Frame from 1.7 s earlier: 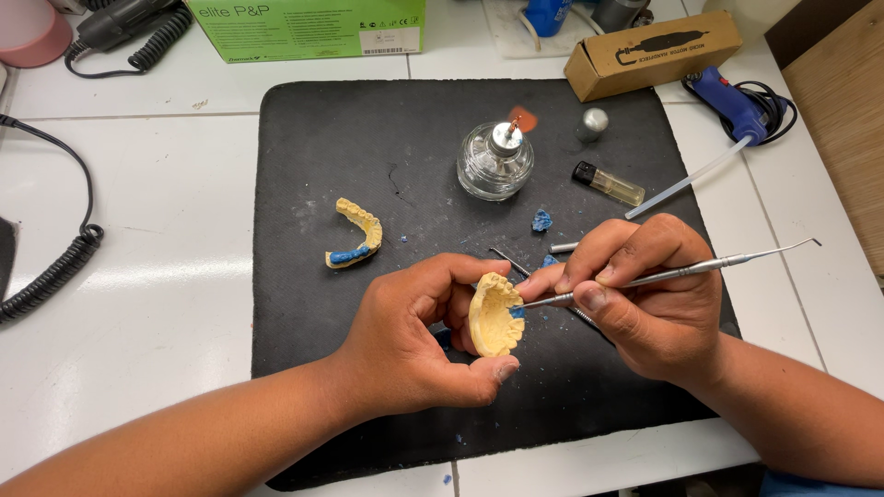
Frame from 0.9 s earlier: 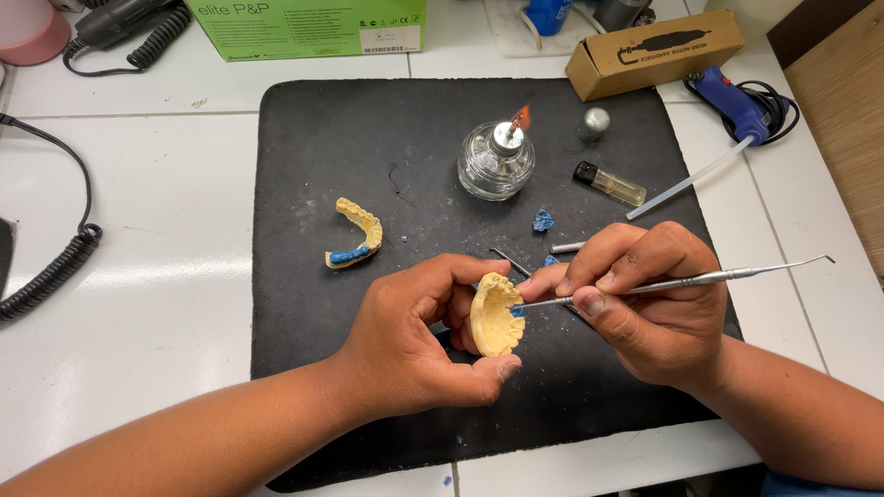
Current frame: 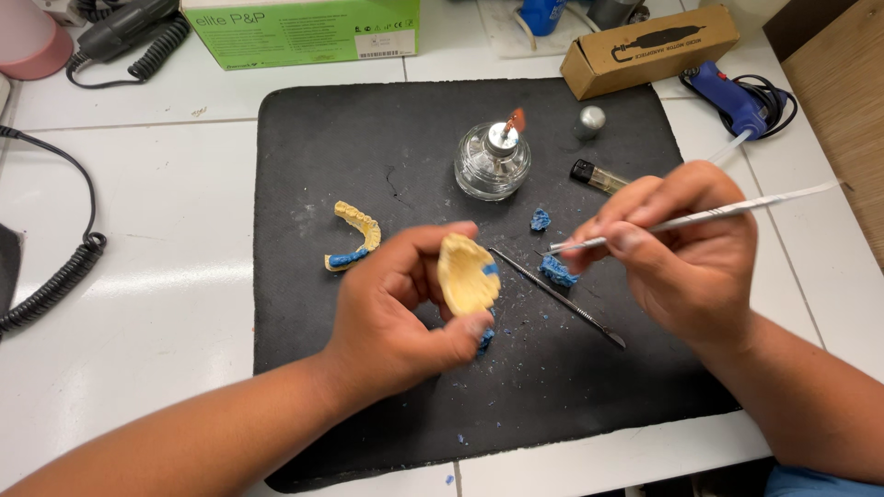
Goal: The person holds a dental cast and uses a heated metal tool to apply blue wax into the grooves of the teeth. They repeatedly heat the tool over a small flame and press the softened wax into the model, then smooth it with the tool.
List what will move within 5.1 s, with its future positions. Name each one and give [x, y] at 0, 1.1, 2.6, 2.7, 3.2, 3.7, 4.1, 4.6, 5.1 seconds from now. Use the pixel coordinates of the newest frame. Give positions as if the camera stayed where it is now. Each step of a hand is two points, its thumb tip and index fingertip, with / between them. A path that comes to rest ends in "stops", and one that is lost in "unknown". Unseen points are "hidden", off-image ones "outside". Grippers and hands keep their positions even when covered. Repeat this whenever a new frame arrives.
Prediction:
yellow full-arch dental cast with palate: [468, 275] [457, 266] [471, 281] [477, 290] [483, 305] [483, 306] [482, 307] [483, 309] [478, 292]
thin metal wax tool with hooked tip: [691, 218] [595, 253] [646, 251] [650, 267] [672, 297] [680, 311] [676, 309] [676, 312] [688, 279]
left hand: [485, 321]/[473, 234] [474, 310]/[460, 227] [481, 332]/[482, 235] [485, 346]/[489, 245] [495, 364]/[495, 264] [494, 364]/[494, 265] [494, 364]/[495, 268] [496, 366]/[496, 268] [482, 342]/[491, 257]
right hand: [613, 237]/[628, 225] [535, 295]/[549, 285] [610, 257]/[632, 246] [604, 278]/[631, 265] [600, 300]/[628, 288] [602, 306]/[623, 302] [598, 307]/[619, 303] [596, 318]/[618, 310] [621, 280]/[646, 265]

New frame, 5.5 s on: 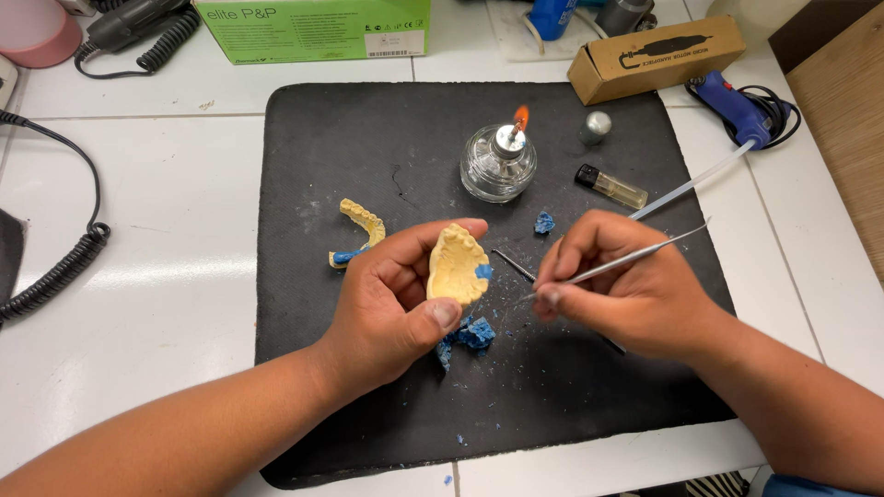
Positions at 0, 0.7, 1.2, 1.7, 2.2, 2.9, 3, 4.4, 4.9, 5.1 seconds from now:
yellow full-arch dental cast with palate: [459, 266] [464, 272] [495, 304] [477, 279] [485, 284] [483, 294] [481, 296] [467, 297] [469, 300] [471, 303]
thin metal wax tool with hooked tip: [617, 261] [596, 271] [595, 264] [651, 195] [634, 141] [674, 281] [670, 293] [648, 319] stops
left hand: [455, 305]/[477, 232] [462, 308]/[481, 239] [493, 348]/[513, 273] [482, 320]/[492, 246] [490, 329]/[498, 250] [493, 349]/[493, 254] [494, 353]/[490, 255] [499, 349]/[462, 265] [499, 350]/[466, 268] [501, 353]/[467, 271]
right hand: [553, 293]/[570, 276] [536, 309]/[550, 300] [535, 302]/[547, 291] [604, 196]/[625, 186] [591, 133]/[608, 124] [614, 286]/[643, 274] [608, 297]/[635, 283] [571, 321]/[595, 301] [563, 324]/[594, 306] [563, 324]/[594, 306]

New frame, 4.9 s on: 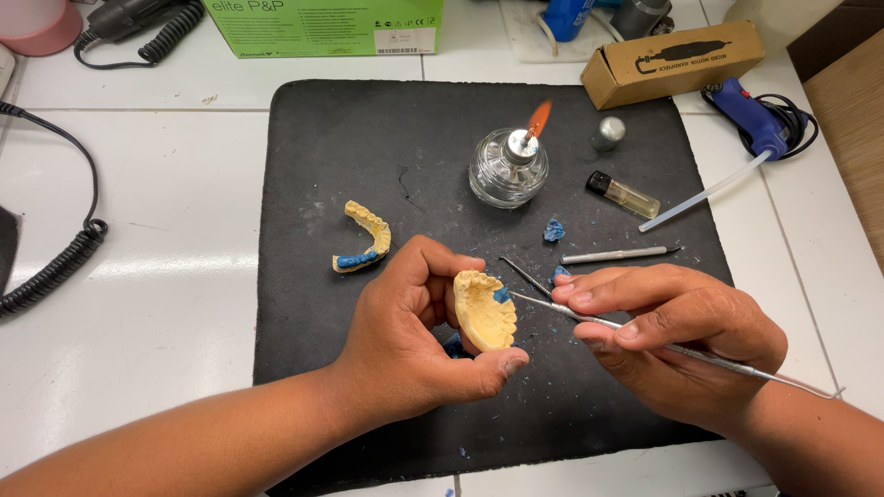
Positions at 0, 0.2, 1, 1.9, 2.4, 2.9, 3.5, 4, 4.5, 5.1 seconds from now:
yellow full-arch dental cast with palate: [485, 311] [486, 313] [481, 294] [496, 308] [498, 310] [499, 312] [503, 323] [509, 316] [503, 303] [494, 304]
thin metal wax tool with hooked tip: [674, 347] [675, 346] [626, 300] [620, 296] [621, 292] [620, 315] [669, 180] [642, 172] [641, 168] [710, 316]
left hand: [515, 364]/[481, 277] [517, 367]/[483, 280] [502, 340]/[478, 263] [519, 359]/[494, 280] [521, 358]/[497, 282] [522, 360]/[496, 285] [525, 378]/[502, 289] [525, 370]/[515, 273] [519, 353]/[510, 258] [516, 363]/[496, 256]
right hand: [582, 339]/[618, 324] [583, 340]/[619, 325] [555, 338]/[579, 330] [549, 333]/[574, 327] [545, 332]/[570, 328] [543, 346]/[573, 335] [620, 174]/[636, 168] [589, 163]/[601, 146] [595, 158]/[605, 146] [645, 319]/[669, 307]

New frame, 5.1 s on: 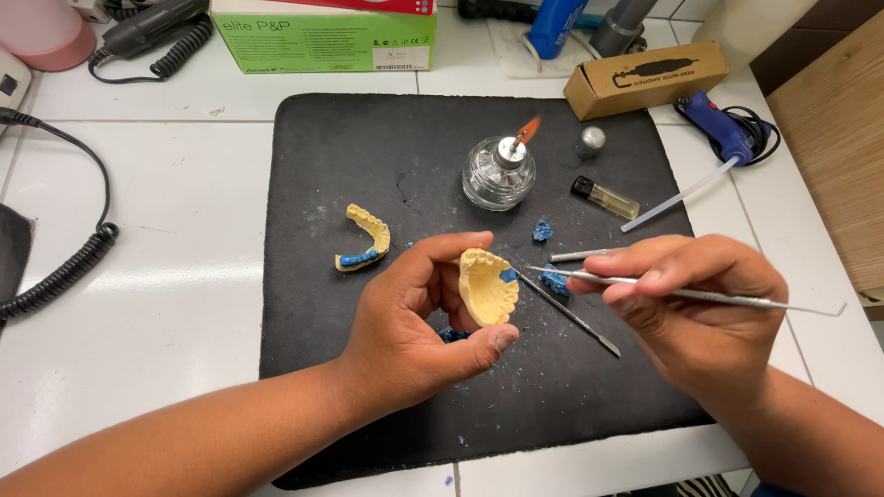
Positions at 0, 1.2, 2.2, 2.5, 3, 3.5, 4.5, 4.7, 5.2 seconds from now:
yellow full-arch dental cast with palate: [488, 287] [486, 299] [486, 300] [488, 301] [480, 318] [465, 389] [446, 391] [451, 372] [464, 355]
thin metal wax tool with hooked tip: [685, 291] [664, 325] [670, 324] [666, 318] [567, 303] [517, 285] stops
metal wax knife with flat blade and ribbed grip: [559, 306] [559, 306] [559, 306] [559, 306] [559, 306] [559, 306] [595, 279] [640, 230] [629, 305]
left hand: [509, 342]/[489, 244] [516, 354]/[482, 271] [517, 351]/[482, 269] [516, 353]/[487, 268] [494, 367]/[486, 279] [506, 405]/[495, 361] [500, 416]/[503, 385] [503, 409]/[501, 368] [507, 405]/[476, 320]
right hand: [627, 296]/[648, 284] [590, 315]/[608, 298] [592, 314]/[609, 294] [594, 310]/[610, 290] [573, 319]/[564, 309] [572, 380]/[598, 356] [649, 347]/[672, 345] [689, 322]/[675, 328] [575, 335]/[576, 318]

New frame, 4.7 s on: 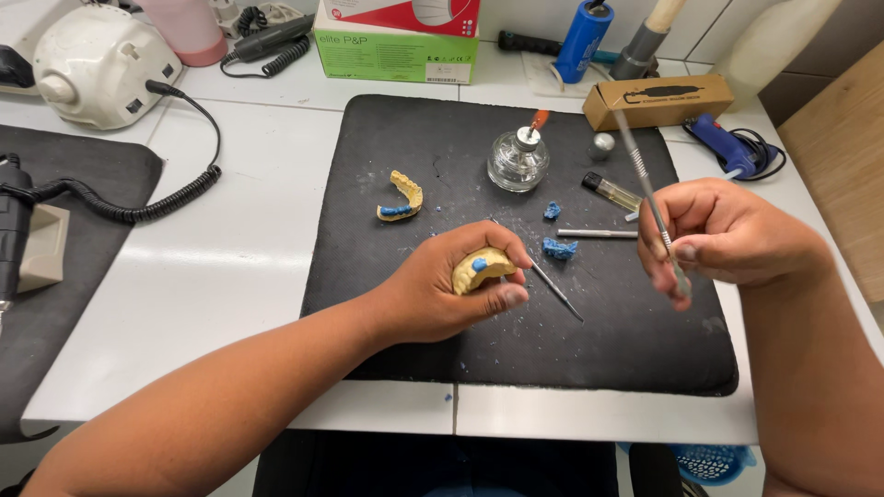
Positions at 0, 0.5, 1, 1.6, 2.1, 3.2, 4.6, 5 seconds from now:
yellow full-arch dental cast with palate: [482, 269] [493, 266] [499, 285] [500, 296] [503, 297] [504, 304] [502, 306] [499, 309]
metal wax knife with flat blade and ribbed grip: [652, 202] [639, 264] [658, 334] [648, 365] [642, 374] [637, 384] [618, 402] [635, 385]
left hand: [520, 299]/[521, 271] [524, 304]/[504, 241] [537, 320]/[505, 277] [527, 306]/[509, 274] [522, 305]/[510, 279] [528, 316]/[510, 289] [530, 323]/[512, 288] [526, 326]/[508, 290]
right hand: [676, 244]/[669, 257] [584, 257]/[586, 244] [564, 301]/[586, 279] [553, 326]/[573, 303] [544, 327]/[566, 306] [544, 332]/[564, 318] [540, 354]/[558, 340] [550, 345]/[563, 325]

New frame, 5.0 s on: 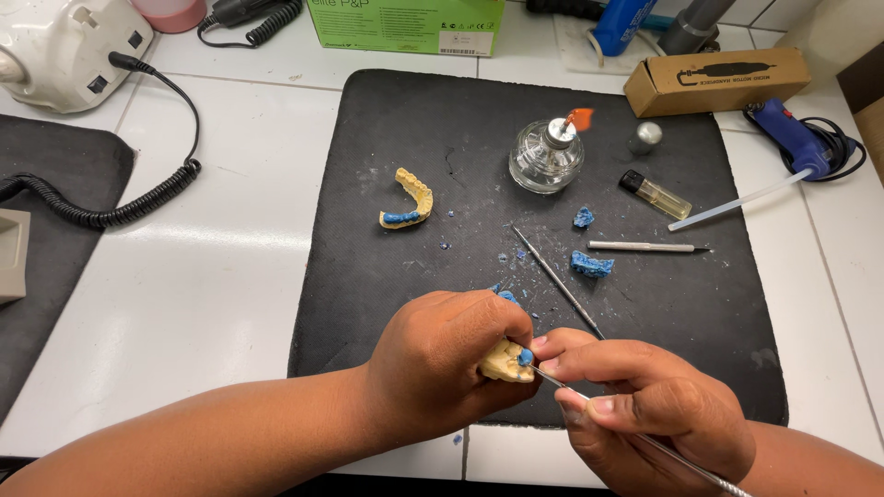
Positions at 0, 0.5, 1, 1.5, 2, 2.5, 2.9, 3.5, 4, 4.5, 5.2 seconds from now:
yellow full-arch dental cast with palate: [507, 362] [510, 363] [509, 364] [510, 350] [522, 346] [519, 345] [517, 347] [517, 353] [519, 364] stops
metal wax knife with flat blade and ribbed grip: [666, 450] [662, 454] [668, 451] [709, 367] [719, 417] [706, 435] [713, 437] [707, 463] [692, 461] [692, 473] [713, 450]
left hand: [540, 382]/[520, 341] [545, 385]/[523, 344] [541, 390]/[522, 343] [562, 399]/[532, 334] [567, 398]/[545, 333] [562, 384]/[539, 332] [561, 384]/[538, 336] [558, 383]/[539, 339] [556, 393]/[545, 343] [556, 393]/[544, 346] [563, 406]/[543, 351]
right hand: [569, 409]/[591, 400] [563, 414]/[583, 407] [572, 416]/[600, 407] [607, 365]/[623, 339] [592, 378]/[614, 360] [576, 382]/[604, 375] [576, 386]/[606, 379] [561, 402]/[591, 388] [561, 394]/[591, 378] [567, 408]/[600, 406] [583, 395]/[618, 377]

